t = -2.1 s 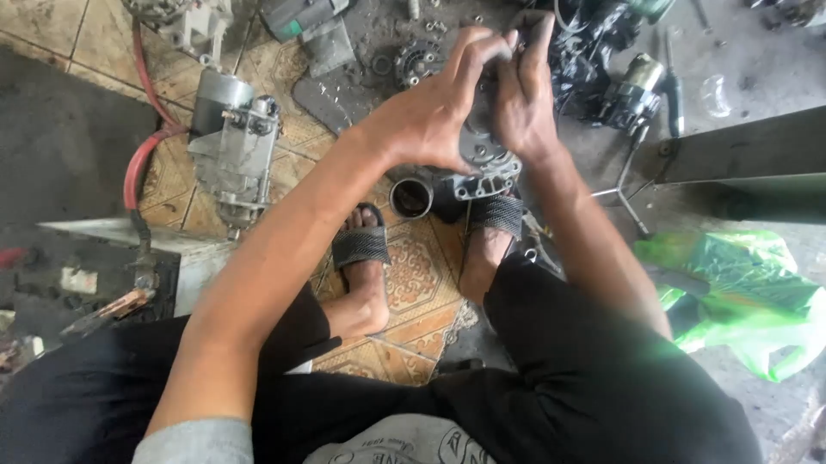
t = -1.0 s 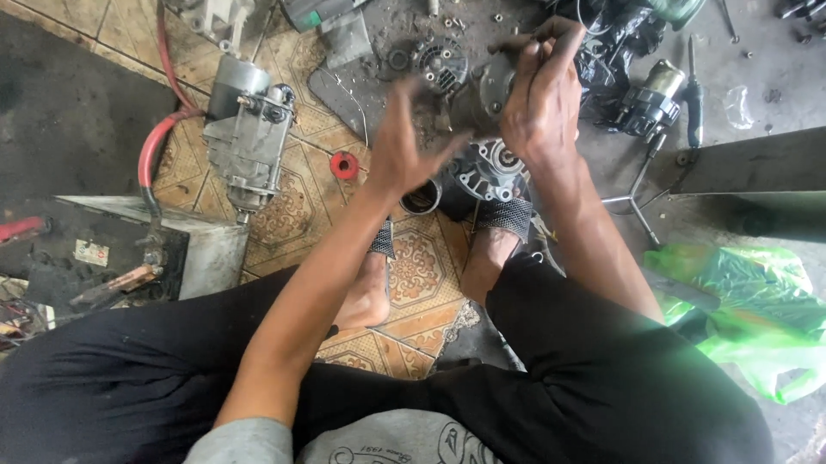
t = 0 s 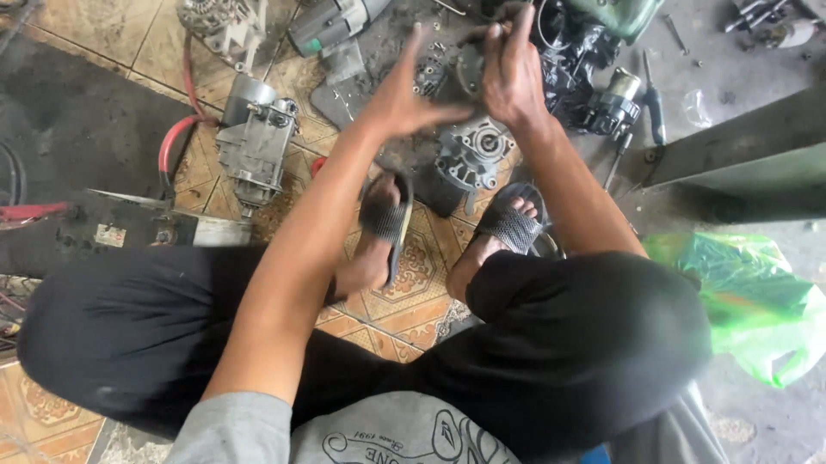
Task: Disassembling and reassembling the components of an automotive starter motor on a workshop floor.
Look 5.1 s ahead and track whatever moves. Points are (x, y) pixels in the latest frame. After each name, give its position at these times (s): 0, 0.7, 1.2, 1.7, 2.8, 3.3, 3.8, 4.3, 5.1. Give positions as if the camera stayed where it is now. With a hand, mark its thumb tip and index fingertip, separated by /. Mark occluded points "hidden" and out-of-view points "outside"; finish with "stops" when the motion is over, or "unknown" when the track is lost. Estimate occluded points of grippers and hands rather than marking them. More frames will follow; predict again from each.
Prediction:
grey starter motor assembly: (472, 103) (475, 108) (475, 101) (476, 84) (475, 92) (474, 107) (479, 110) (477, 108) (474, 121)
black and brass starter solenoid: (616, 103) (616, 103) (616, 103) (619, 83) (600, 148) (547, 152) (523, 148) (512, 149) (531, 145)
left hand: (471, 119)/(423, 18) (471, 135)/(474, 62) (466, 127)/(472, 61) (470, 125)/(474, 42) (476, 124)/(473, 46) (480, 137)/(492, 59) (471, 162)/(507, 73) (467, 165)/(506, 96) (476, 133)/(498, 106)
right hand: (489, 32)/outside (684, 96)/(699, 86) (512, 119)/(517, 115) (589, 104)/(645, 76) (625, 181)/(598, 131) (584, 153)/(558, 141) (551, 146)/(520, 134) (531, 152)/(528, 134) (569, 140)/(534, 126)

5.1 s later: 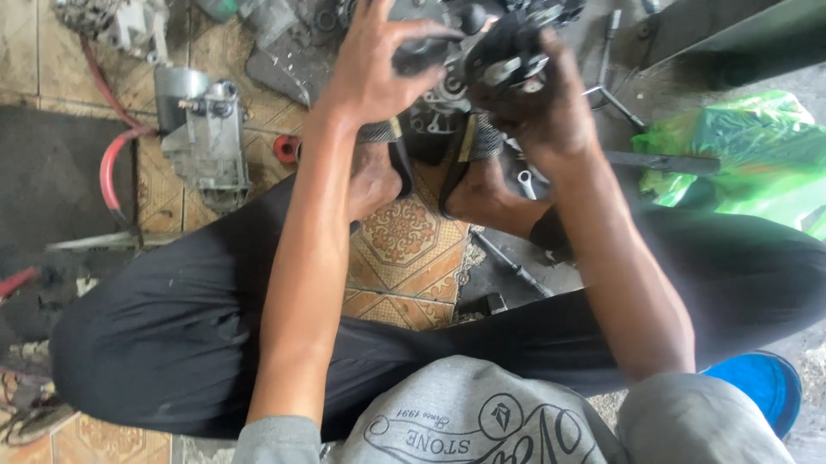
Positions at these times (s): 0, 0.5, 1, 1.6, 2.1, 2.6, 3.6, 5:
grey starter motor assembly: (432, 62) (425, 57) (426, 46) (422, 49) (420, 51) (413, 65) (417, 58) (412, 35)
black and brass starter solenoid: (507, 67) (446, 42) (489, 43) (473, 35) (421, 36) (394, 40) (429, 52) outside
left hand: (440, 76)/(454, 33) (420, 54)/(446, 20) (438, 49)/(437, 17) (437, 46)/(426, 15) (435, 34)/(430, 18) (428, 19)/(422, 24) (438, 73)/(438, 32) (455, 88)/(438, 43)
right hand: (556, 46)/(504, 43) (539, 18)/(484, 29) (598, 34)/(540, 41) (597, 22)/(532, 13) (560, 8)/(509, 5) (509, 19)/(473, 29) (463, 51)/(456, 54) outside

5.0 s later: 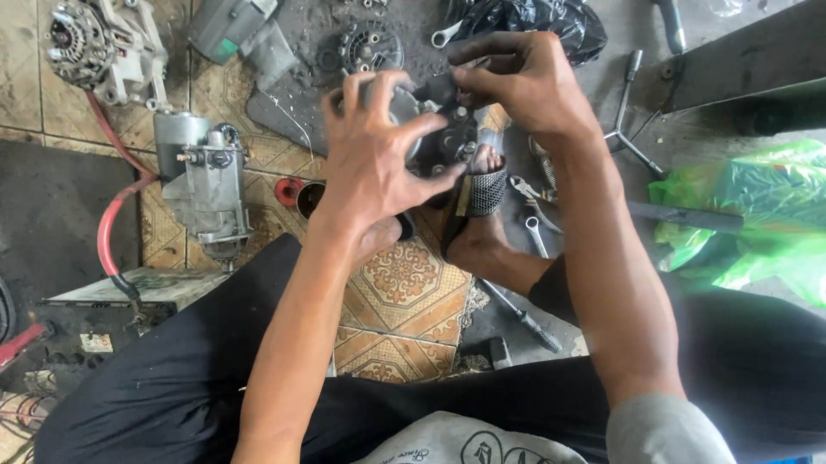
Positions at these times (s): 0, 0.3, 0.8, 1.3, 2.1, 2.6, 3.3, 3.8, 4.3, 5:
grey starter motor assembly: (408, 113) (404, 111) (392, 116) (405, 108) (405, 110) (399, 101) (394, 99) (393, 103) (406, 118) (396, 120)
black and brass starter solenoid: (448, 135) (447, 140) (439, 144) (448, 142) (440, 148) (441, 148) (443, 142) (442, 138) (440, 153) (437, 149)
left hand: (455, 169)/(437, 122) (455, 177)/(438, 121) (445, 179)/(428, 100) (475, 168)/(452, 98) (466, 166)/(452, 97) (448, 184)/(455, 90) (459, 171)/(453, 91) (458, 174)/(453, 86) (465, 175)/(448, 106) (454, 156)/(429, 141)
right hand: (461, 81)/(456, 62) (461, 97)/(451, 77) (456, 112)/(448, 89) (467, 109)/(461, 100) (473, 140)/(466, 125) (471, 115)/(467, 113) (470, 80)/(470, 76) (480, 83)/(477, 77) (472, 138)/(470, 125) (471, 143)/(473, 130)

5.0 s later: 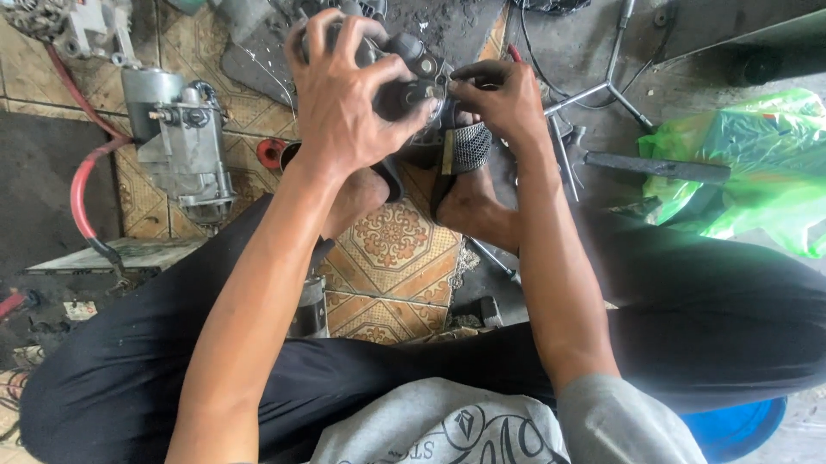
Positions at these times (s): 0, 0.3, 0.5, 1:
left hand: (431, 101)/(403, 85) (436, 96)/(410, 79) (437, 94)/(409, 78) (434, 98)/(418, 57)
right hand: (454, 91)/(456, 77) (456, 92)/(457, 75) (459, 84)/(463, 66) (439, 61)/(442, 43)

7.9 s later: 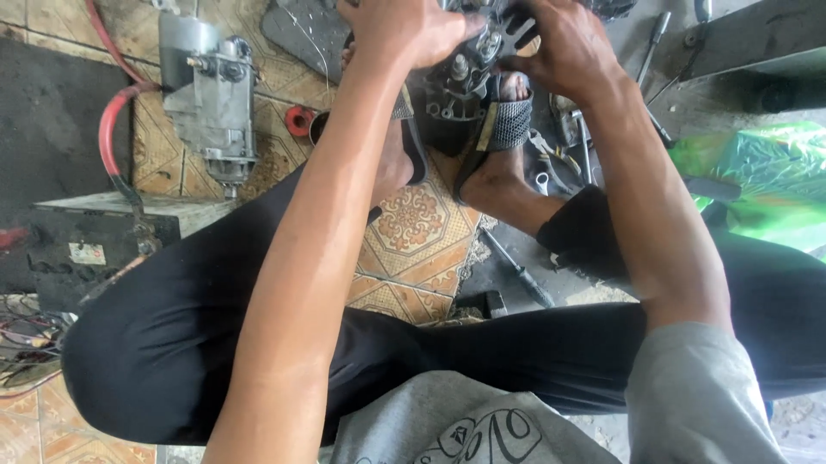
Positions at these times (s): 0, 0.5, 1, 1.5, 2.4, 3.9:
grey starter motor assembly: (445, 52) (440, 30) (443, 26) (440, 25) stops
right hand: (506, 67)/(511, 19) (518, 54)/(509, 49) (506, 61)/(508, 44) (503, 61)/(505, 39) (499, 61)/(501, 36) (499, 58)/(497, 40)

